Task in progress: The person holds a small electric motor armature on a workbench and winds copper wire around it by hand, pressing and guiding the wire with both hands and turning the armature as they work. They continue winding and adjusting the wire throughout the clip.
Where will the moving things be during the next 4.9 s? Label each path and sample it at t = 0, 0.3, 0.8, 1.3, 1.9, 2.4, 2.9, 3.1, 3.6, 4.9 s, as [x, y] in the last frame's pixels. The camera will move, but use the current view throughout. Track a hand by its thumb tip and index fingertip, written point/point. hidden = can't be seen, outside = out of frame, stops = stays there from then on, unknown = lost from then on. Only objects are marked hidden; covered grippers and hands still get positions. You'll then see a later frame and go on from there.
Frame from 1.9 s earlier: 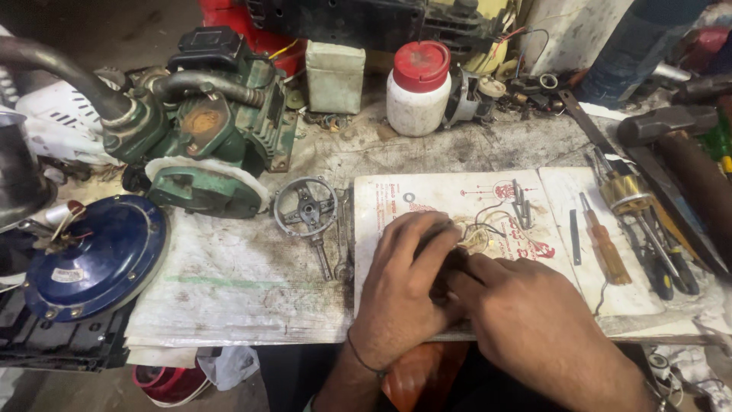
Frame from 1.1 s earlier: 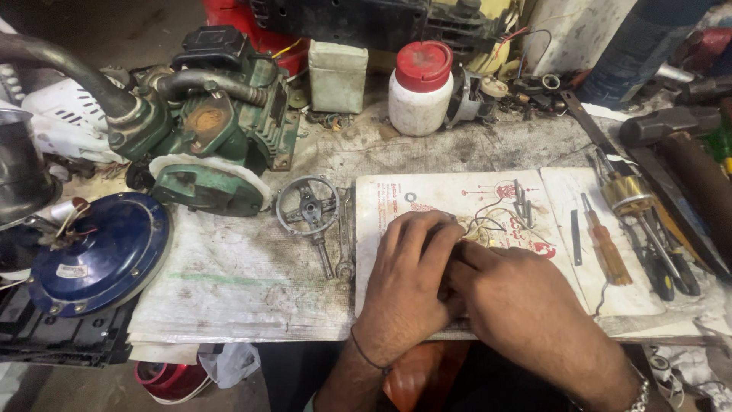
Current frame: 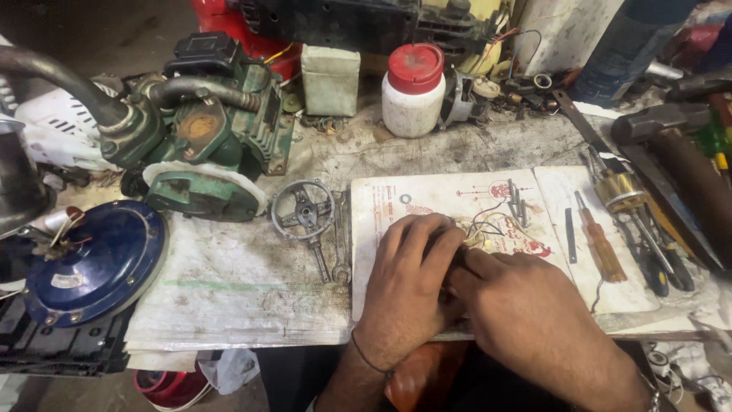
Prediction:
small motor core with copper windings and lead wires: [447, 262] [445, 260] [440, 253] stops
left hand: [459, 292]/[460, 231] [456, 291]/[458, 231] [454, 288]/[461, 228] [443, 288]/[453, 229] [445, 288]/[453, 231] [445, 289]/[455, 232] [446, 289]/[454, 231] [446, 287]/[456, 230] stops
right hand: [477, 306]/[466, 288] [473, 305]/[461, 285] [472, 298]/[458, 285] [466, 302]/[450, 284] [471, 300]/[449, 277] [468, 300]/[450, 280] [469, 300]/[451, 280] [466, 298]/[447, 275] [466, 296]/[453, 281] [463, 298]/[456, 285]

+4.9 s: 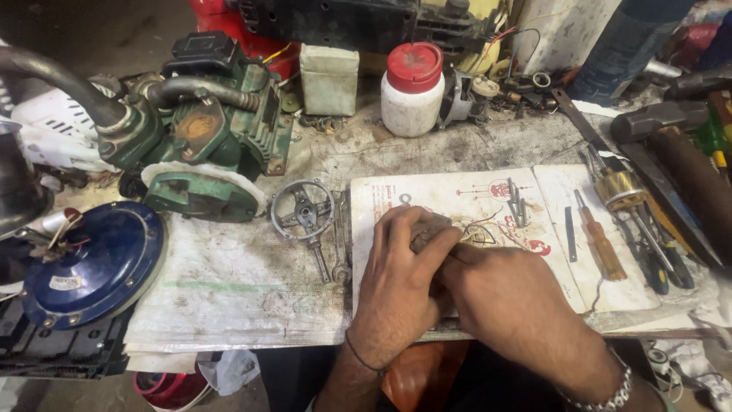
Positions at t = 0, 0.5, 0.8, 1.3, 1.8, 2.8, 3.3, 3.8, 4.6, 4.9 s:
left hand: [441, 286]/[455, 232] [442, 285]/[458, 233] [448, 288]/[459, 235] [449, 285]/[464, 236] [456, 277]/[443, 214] [456, 289]/[458, 229] [453, 289]/[455, 227] [454, 287]/[450, 226] [453, 281]/[465, 217] [456, 283]/[467, 222]
right hand: [463, 297]/[457, 284] [463, 301]/[456, 287] [463, 303]/[454, 284] [467, 304]/[462, 290] [466, 293]/[457, 280] [473, 306]/[457, 285] [481, 304]/[457, 280] stops

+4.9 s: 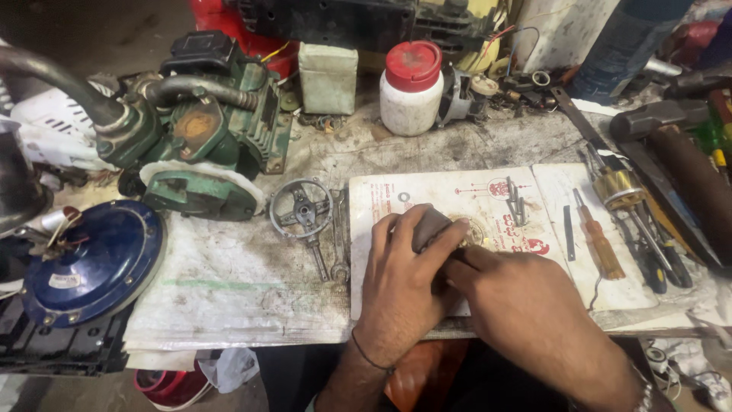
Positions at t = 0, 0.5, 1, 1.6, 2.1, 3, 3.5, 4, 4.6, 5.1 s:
left hand: [453, 282]/[464, 221] [447, 284]/[455, 220] [448, 285]/[458, 225] [442, 284]/[451, 227] [443, 284]/[451, 228] [435, 284]/[448, 231] [426, 286]/[450, 238] [444, 285]/[444, 228] [437, 288]/[457, 237] [435, 288]/[446, 234]
right hand: [476, 300]/[452, 274] [474, 299]/[454, 277] [474, 290]/[451, 268] [471, 301]/[450, 280] [472, 302]/[451, 280] [467, 299]/[446, 276] [465, 299]/[443, 274] [478, 304]/[452, 274] [473, 298]/[458, 281] [461, 296]/[442, 277]

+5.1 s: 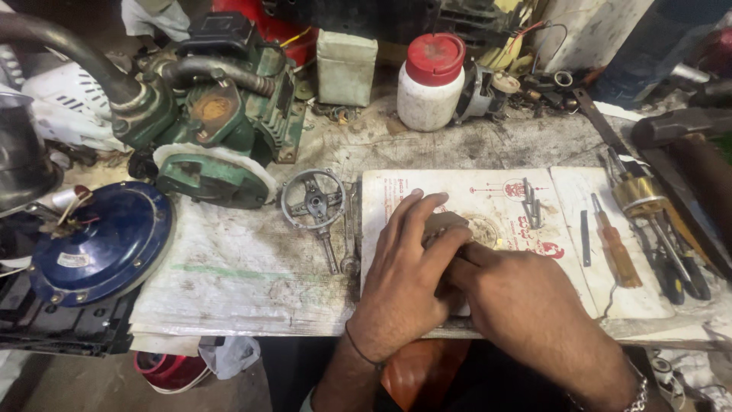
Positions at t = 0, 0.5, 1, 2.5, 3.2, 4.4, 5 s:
right hand: [476, 296]/[457, 276] [486, 292]/[469, 279] [487, 296]/[473, 281] [485, 294]/[474, 277] [484, 298]/[468, 274] [484, 301]/[476, 280] [485, 308]/[476, 281]

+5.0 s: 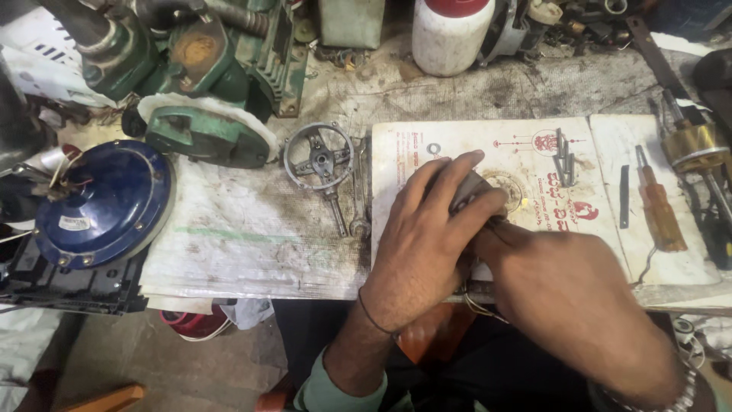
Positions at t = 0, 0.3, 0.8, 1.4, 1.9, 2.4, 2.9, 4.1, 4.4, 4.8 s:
left hand: [465, 246]/[501, 194] [468, 245]/[496, 182] [482, 244]/[503, 184] [465, 256]/[500, 185] [466, 254]/[496, 183] [466, 253]/[491, 178] [467, 252]/[493, 178] [471, 249]/[489, 174] stops
right hand: [505, 273]/[496, 245] [501, 259]/[491, 245] [507, 246]/[506, 241] [510, 256]/[495, 238] [506, 260]/[492, 239] [502, 260]/[489, 236] [504, 259]/[494, 239] [491, 243]/[490, 245] [498, 246]/[489, 241] [508, 256]/[492, 240]

